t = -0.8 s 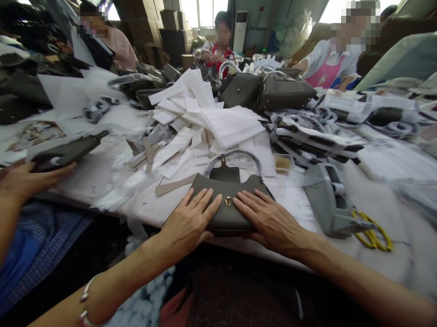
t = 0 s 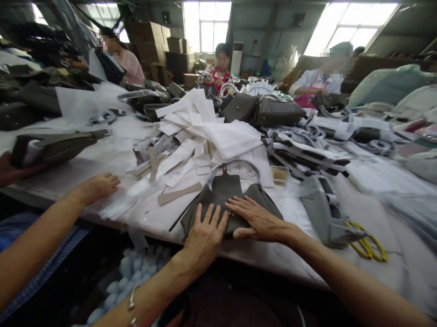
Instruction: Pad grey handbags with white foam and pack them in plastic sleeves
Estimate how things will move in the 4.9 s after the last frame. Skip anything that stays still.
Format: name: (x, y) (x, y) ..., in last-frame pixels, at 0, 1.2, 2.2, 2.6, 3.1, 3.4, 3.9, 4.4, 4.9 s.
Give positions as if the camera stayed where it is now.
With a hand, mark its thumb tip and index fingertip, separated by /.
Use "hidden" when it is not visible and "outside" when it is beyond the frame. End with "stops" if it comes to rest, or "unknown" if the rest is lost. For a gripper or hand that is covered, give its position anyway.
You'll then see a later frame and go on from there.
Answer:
wide white foam sheet: hidden hidden (232, 134) (233, 136) (210, 210) (210, 219) (223, 155) (226, 202) (224, 204)
left hand: (225, 233)/(229, 213) (218, 207)/(220, 193) (235, 247)/(242, 214) (238, 245)/(240, 214) unknown
right hand: (234, 241)/(225, 206) (232, 233)/(225, 203) (242, 180)/(238, 177) (254, 140)/(253, 137) (228, 262)/(213, 228) (236, 248)/(217, 219) (261, 163)/(241, 140) (233, 223)/(223, 209) (223, 243)/(216, 213)

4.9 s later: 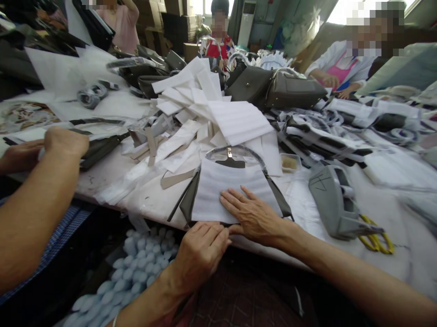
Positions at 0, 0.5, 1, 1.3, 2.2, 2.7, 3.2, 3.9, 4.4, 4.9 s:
wide white foam sheet: (231, 193) (233, 188) (232, 193) (233, 193) (234, 198) (234, 198) (237, 200) (232, 195) (235, 187) (236, 184)
left hand: (229, 237)/(235, 228) (225, 196)/(233, 190) (227, 194)/(232, 193) (230, 183)/(230, 182) (230, 177)/(224, 180) (229, 178)/(225, 179) (219, 177)/(221, 175) (233, 243)/(241, 236) (235, 206)/(236, 201) (240, 199)/(237, 191)
right hand: (227, 231)/(220, 201) (236, 201)/(227, 201) (236, 180)/(235, 182) (235, 180)/(235, 184) (235, 175)/(240, 183) (235, 173)/(244, 158) (243, 170)/(240, 179) (233, 176)/(240, 182) stops

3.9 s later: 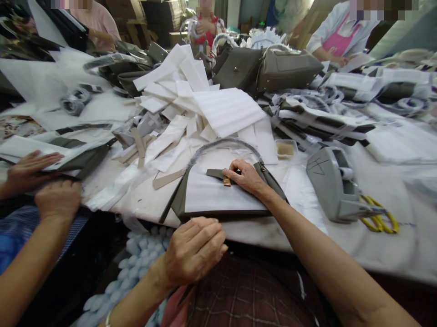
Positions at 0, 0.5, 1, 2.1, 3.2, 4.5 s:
wide white foam sheet: (222, 191) (223, 181) (223, 177) (226, 183) (224, 194) (218, 194)
left hand: (220, 241)/(228, 234) (225, 202)/(226, 196) (232, 193)/(229, 185) (239, 201)/(231, 203) (226, 206)/(230, 195) (226, 213)/(234, 203)
right hand: (223, 170)/(231, 176) (223, 170)/(230, 175) (223, 170)/(230, 176) (223, 171)/(230, 176) (226, 172)/(221, 175) (222, 182)/(224, 182)

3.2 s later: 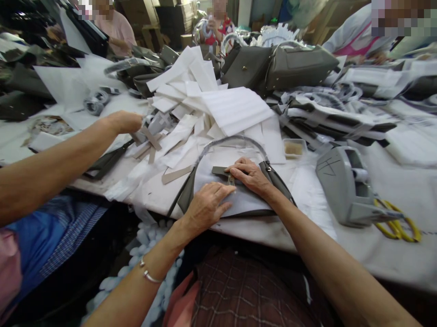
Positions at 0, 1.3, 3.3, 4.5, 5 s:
wide white foam sheet: (229, 191) (221, 187) (219, 192) (218, 196) (222, 190)
right hand: (231, 170)/(226, 173) (227, 179)/(228, 180) (232, 196)/(232, 197) (216, 188)/(217, 170) (216, 189)/(217, 170)

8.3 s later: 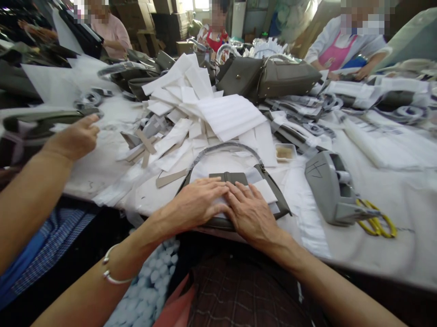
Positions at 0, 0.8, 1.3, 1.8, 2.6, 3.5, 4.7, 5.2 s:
folded white foam strip: (232, 195) (228, 195) (229, 196) (228, 195) (232, 197) (226, 193) stops
left hand: (222, 207)/(228, 190) (216, 206)/(227, 190) (227, 219)/(229, 203) (247, 157)/(241, 162) (174, 225)/(179, 227) (135, 269)/(135, 274) unknown
right hand: (223, 207)/(221, 190) (241, 201)/(227, 190) (233, 217)/(227, 194) (233, 213)/(228, 191) (232, 219)/(225, 196) (235, 211)/(226, 192) (235, 207)/(225, 187) (237, 221)/(225, 186)

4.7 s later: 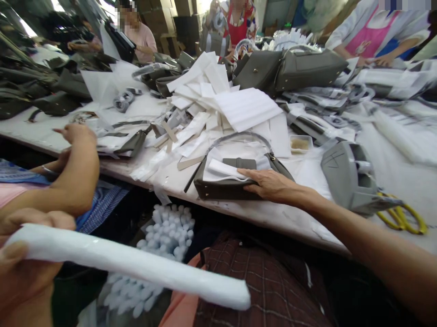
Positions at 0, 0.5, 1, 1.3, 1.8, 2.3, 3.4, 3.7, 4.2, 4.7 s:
grey handbag: (239, 175) (237, 173) (240, 173) (239, 171) (239, 172) (236, 169) (227, 160) stops
folded white foam strip: (236, 172) (236, 171) (236, 176) (237, 175) (238, 177) (236, 170) (226, 160) (221, 156) (222, 155) (226, 160)
right hand: (246, 186)/(237, 170) (246, 197)/(237, 168) (256, 192)/(239, 175) (251, 190)/(239, 176) (260, 190)/(247, 181) (251, 199)/(245, 176) (290, 147)/(298, 138) (290, 150)/(294, 142) (302, 167)/(308, 172) (312, 185)/(312, 191)

